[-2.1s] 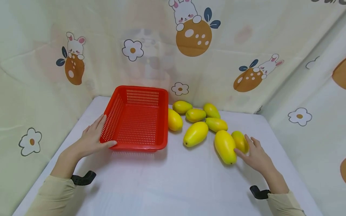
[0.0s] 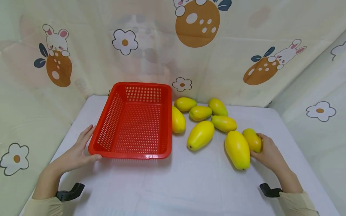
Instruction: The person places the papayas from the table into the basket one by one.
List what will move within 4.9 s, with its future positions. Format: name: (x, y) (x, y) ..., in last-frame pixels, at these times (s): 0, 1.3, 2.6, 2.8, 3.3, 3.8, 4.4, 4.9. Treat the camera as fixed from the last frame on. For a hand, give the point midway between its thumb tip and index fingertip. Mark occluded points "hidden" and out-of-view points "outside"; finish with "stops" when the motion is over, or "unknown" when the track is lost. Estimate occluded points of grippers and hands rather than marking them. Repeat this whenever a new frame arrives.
small yellow papaya: (252, 140) (263, 136) (249, 124) (245, 122) (235, 120) (217, 117) (191, 124) (176, 128)
right hand: (255, 141) (265, 136) (253, 127) (250, 125) (240, 123) (222, 122) (197, 128) (182, 131)

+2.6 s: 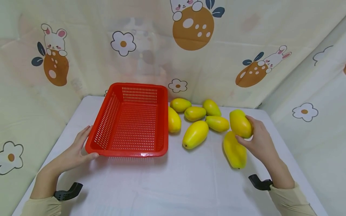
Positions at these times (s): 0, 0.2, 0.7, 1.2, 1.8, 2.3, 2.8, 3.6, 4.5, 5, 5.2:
small yellow papaya: (241, 124) (237, 122) (228, 120) (211, 117) (187, 123) (172, 127) (155, 128) (139, 137) (128, 139) stops
right hand: (245, 126) (242, 124) (232, 122) (216, 121) (192, 126) (179, 129) (162, 130) (145, 136) (135, 137) (142, 131) (152, 126)

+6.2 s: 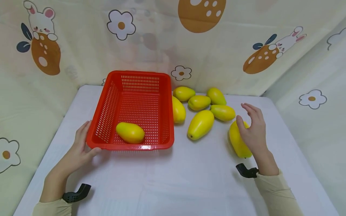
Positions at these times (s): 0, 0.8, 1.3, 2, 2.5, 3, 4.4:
right hand: (243, 111) (242, 121) (242, 125) (241, 131) (243, 132) (243, 136) (252, 136)

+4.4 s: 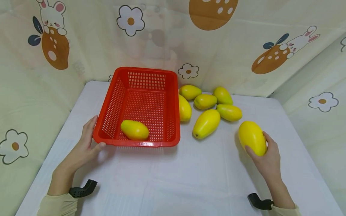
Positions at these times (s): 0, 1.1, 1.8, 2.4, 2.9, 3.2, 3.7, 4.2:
large yellow papaya: (252, 139) (253, 133) (245, 128) (227, 125) (204, 126) (190, 127) (175, 126) (167, 129)
right hand: (259, 138) (259, 132) (252, 127) (235, 126) (214, 128) (200, 129) (184, 128) (179, 131)

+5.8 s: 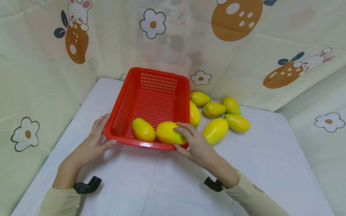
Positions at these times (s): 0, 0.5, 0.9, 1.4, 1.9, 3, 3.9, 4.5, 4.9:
large yellow papaya: (172, 133) (171, 134) (170, 134) (164, 129) (159, 124) (160, 123) (167, 124) stops
right hand: (179, 137) (177, 137) (178, 135) (172, 136) (169, 132) (171, 124) (220, 103) (257, 104) (249, 110)

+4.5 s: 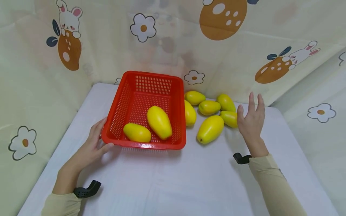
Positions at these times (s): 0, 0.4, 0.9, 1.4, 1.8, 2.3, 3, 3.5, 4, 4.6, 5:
small yellow-green papaya: (231, 119) (231, 119) (230, 118) (229, 118) (230, 119) (233, 124) (232, 124) (235, 125) (240, 122) (238, 113) (234, 109)
right hand: (249, 100) (242, 107) (235, 113) (232, 116) (234, 116) (238, 120) (235, 119) (239, 119) (245, 116) (243, 108) (240, 106)

